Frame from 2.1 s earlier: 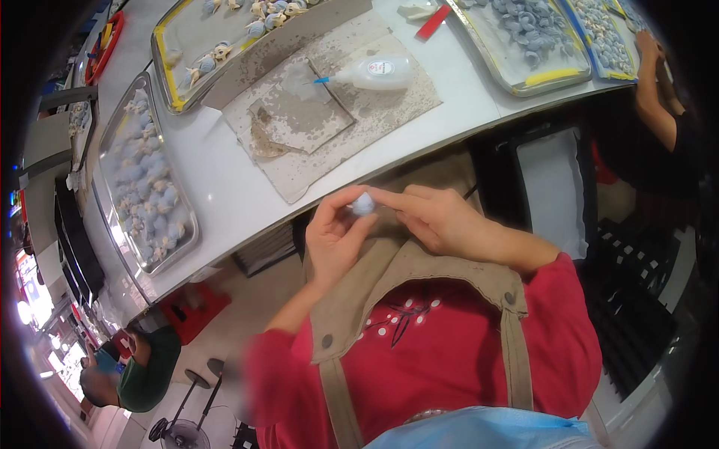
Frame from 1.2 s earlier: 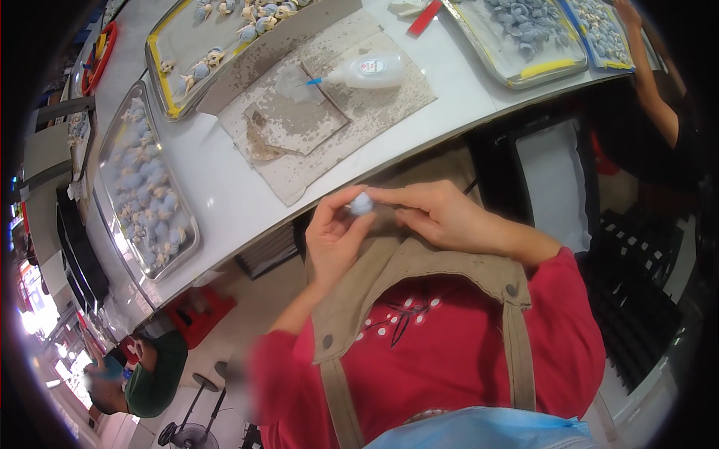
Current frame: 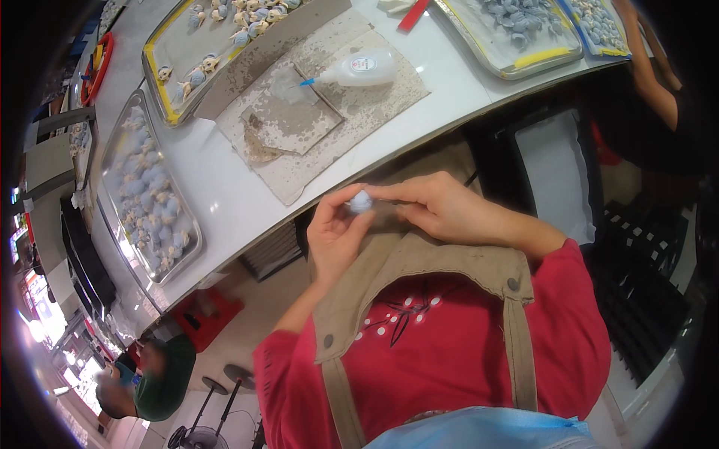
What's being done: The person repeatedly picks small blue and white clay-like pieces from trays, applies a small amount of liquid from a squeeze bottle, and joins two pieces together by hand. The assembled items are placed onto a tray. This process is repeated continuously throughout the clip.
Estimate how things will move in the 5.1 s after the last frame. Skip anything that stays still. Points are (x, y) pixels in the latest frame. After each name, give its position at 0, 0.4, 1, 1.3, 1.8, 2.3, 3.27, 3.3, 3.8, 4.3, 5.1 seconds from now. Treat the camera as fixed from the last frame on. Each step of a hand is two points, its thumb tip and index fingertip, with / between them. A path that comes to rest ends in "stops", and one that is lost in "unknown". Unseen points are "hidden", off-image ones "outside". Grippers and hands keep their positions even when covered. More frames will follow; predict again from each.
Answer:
slim dark metal hand tool: (389, 202) (389, 202) (389, 202) (389, 202) (389, 203) (395, 194) (389, 164) (394, 161) (435, 202) (439, 35) hidden
small blue and white figurine head: (359, 201) (360, 201) (361, 201) (361, 202) (362, 202) (364, 202) (371, 202) (371, 202) (360, 195) (349, 191) (286, 190)
right hand: (406, 212)/(375, 190) (406, 213)/(376, 191) (406, 212)/(377, 190) (407, 212)/(377, 190) (407, 213)/(376, 191) (405, 206)/(384, 188) (388, 177)/(379, 185) (394, 175)/(382, 183) (434, 225)/(412, 190) (452, 71)/(439, 33) outside

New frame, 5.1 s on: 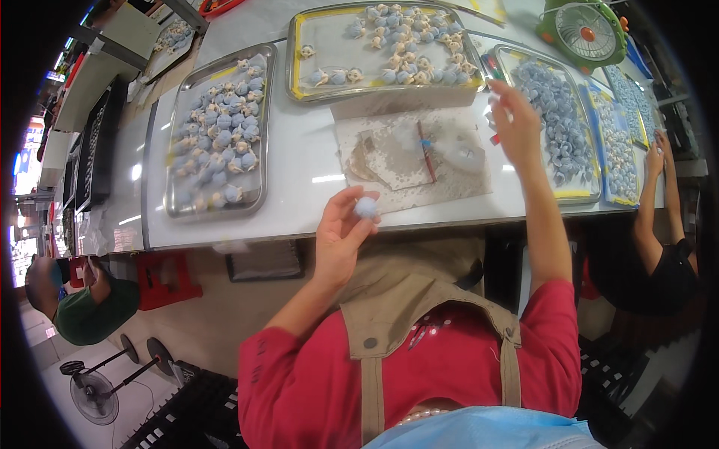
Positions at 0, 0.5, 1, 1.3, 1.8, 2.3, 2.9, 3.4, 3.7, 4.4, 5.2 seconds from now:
white squeeze glue bottle with blue nozzle: (458, 152) (458, 152) (458, 152) (458, 152) (458, 152) (458, 152) (458, 152) (461, 166) (483, 188) (481, 244) (471, 247)
small blue and white figurine head: (366, 208) (316, 182) (302, 181) (303, 181) (237, 135) hidden hidden hidden hidden hidden hidden
small blue and white figurine head: (307, 52) (307, 52) (307, 52) (307, 52) (307, 52) (307, 52) (315, 43) (396, 216) (406, 220) (412, 233) (409, 234)
left hand: (369, 221)/(360, 189) (319, 193)/(311, 166) (304, 192)/(294, 161) (304, 194)/(295, 164) (251, 140)/(241, 122) (224, 83)/(223, 71) (320, 47)/(316, 36) (398, 231)/(384, 188) (407, 236)/(395, 192) (413, 249)/(409, 221) (411, 251)/(408, 222)
right hand: (493, 103)/(492, 83) (504, 168)/(501, 159) (502, 167)/(499, 157) (502, 167)/(498, 157) (501, 170)/(497, 161) (500, 169)/(496, 161) (498, 155)/(499, 140) (457, 181)/(469, 163) (474, 199)/(485, 186) (472, 254)/(485, 235) (457, 253)/(477, 237)

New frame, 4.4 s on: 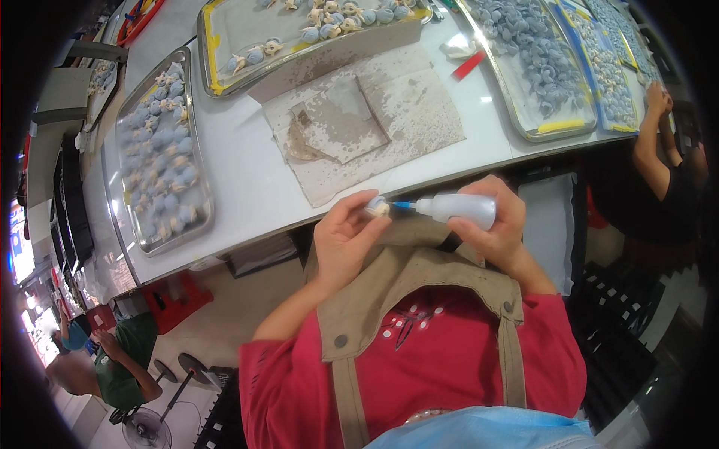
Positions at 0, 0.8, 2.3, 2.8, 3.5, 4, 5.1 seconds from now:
white squeeze glue bottle with blue nozzle: (458, 209) (445, 216) (449, 199) (455, 188) (412, 92) stops
small blue and white figurine head: (377, 207) (374, 209) (373, 205) (373, 205) (378, 200) (392, 203) (396, 199)
left hand: (383, 223)/(373, 191) (382, 225)/(371, 194) (376, 217)/(367, 192) (374, 217)/(366, 192) (375, 211)/(370, 186) (391, 213)/(384, 188) (396, 213)/(391, 185)
right hand: (450, 220)/(464, 194) (431, 224)/(451, 201) (441, 206)/(456, 190) (449, 188)/(459, 173) (498, 90)/(500, 86) (523, 74)/(527, 67) (531, 79)/(534, 67)

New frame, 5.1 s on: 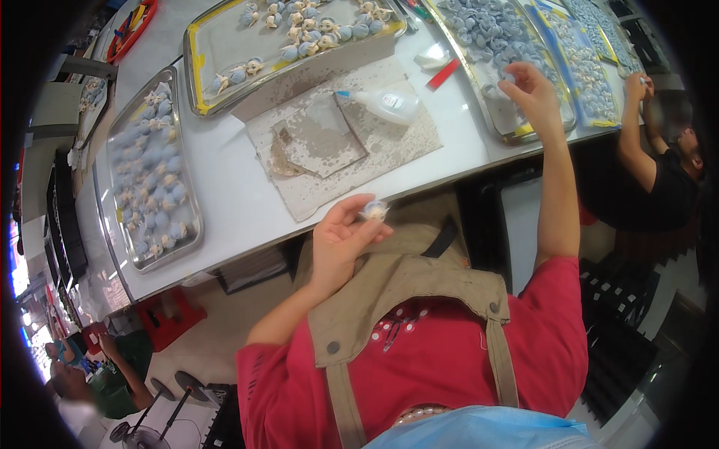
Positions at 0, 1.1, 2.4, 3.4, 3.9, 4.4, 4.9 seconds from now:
white squeeze glue bottle with blue nozzle: (388, 106) (388, 106) (388, 106) (388, 106) (388, 106) (390, 115) (441, 198)
small blue and white figurine head: (375, 210) (375, 214) (386, 239) (168, 187) hidden hidden hidden
small blue and white figurine head: (219, 83) (219, 83) (219, 83) (219, 83) (221, 76) (357, 215) (358, 213)
small blue cap piece: (508, 76) (380, 220) (382, 241) (167, 190) hidden hidden hidden
left hand: (377, 223)/(371, 197) (375, 229)/(371, 199) (381, 253)/(382, 222) (170, 190)/(161, 181) (226, 78)/(222, 69) (357, 221)/(359, 197) (365, 229)/(355, 200)
right hand: (506, 83)/(508, 71) (393, 230)/(394, 212) (388, 254)/(364, 216) (406, 134)/(404, 118) (404, 113)/(411, 89) (395, 135)/(407, 112) (438, 204)/(446, 182)

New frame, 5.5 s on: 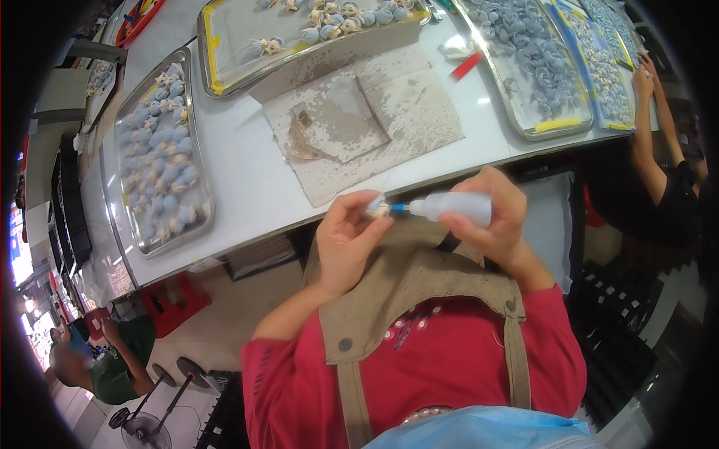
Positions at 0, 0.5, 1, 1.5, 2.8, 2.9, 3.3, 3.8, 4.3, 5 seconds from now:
white squeeze glue bottle with blue nozzle: (455, 208) (460, 202) (457, 198) (455, 151) (408, 132) stops
small blue and white figurine head: (377, 208) (377, 204) (380, 205) (373, 197) (391, 199) (387, 200) (390, 202) (393, 204) (402, 217) (400, 231)
small blue cap piece: hidden hidden hidden hidden (393, 206) (390, 206) (390, 206) (392, 207) (401, 220) (398, 235)
left hand: (386, 225)/(374, 194) (384, 219)/(371, 192) (384, 219)/(374, 195) (376, 211)/(364, 185) (395, 220)/(384, 180) (394, 219)/(383, 181) (399, 222)/(388, 183) (398, 221)/(391, 190) (402, 232)/(401, 197) (399, 244)/(404, 219)
right hand: (441, 216)/(460, 195) (446, 210)/(463, 192) (443, 206)/(460, 188) (450, 145)/(454, 141) (411, 210)/(409, 198) (411, 214)/(410, 196) (413, 216)/(407, 201) (415, 215)/(412, 203) (412, 223)/(402, 181) (406, 241)/(388, 208)

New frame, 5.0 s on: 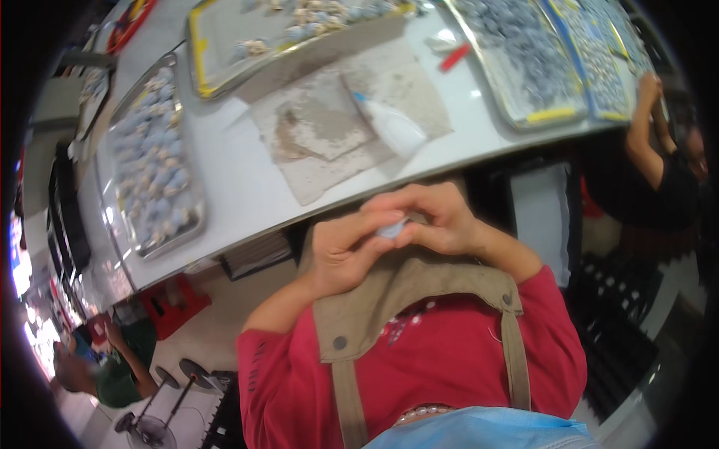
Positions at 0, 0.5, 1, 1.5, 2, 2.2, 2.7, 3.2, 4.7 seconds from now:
white squeeze glue bottle with blue nozzle: (395, 128) (395, 128) (401, 127) (433, 133) (459, 188) (453, 201) (440, 205) (449, 195) (406, 84)
small blue and white figurine head: (392, 228) (220, 193) hidden hidden hidden hidden hidden hidden hidden
small blue and white figurine head: (240, 51) (240, 51) (251, 46) (307, 159) (364, 194) (365, 200) (366, 200) (367, 197) (373, 194)
small blue cap piece: (390, 231) (220, 194) hidden hidden hidden hidden hidden hidden hidden
left hand: (392, 240)/(396, 215) (233, 198)/(220, 185) (249, 50)/(252, 32) (304, 161)/(299, 139) (374, 209)/(364, 174) (377, 214)/(365, 180) (377, 216)/(368, 183) (372, 209)/(364, 181) (372, 205)/(367, 178)
right hand: (398, 238)/(379, 204) (403, 152)/(408, 124) (402, 142)/(420, 119) (434, 140)/(436, 128) (448, 199)/(460, 171) (441, 209)/(459, 182) (419, 214)/(446, 188) (431, 204)/(454, 180) (525, 71)/(528, 67)

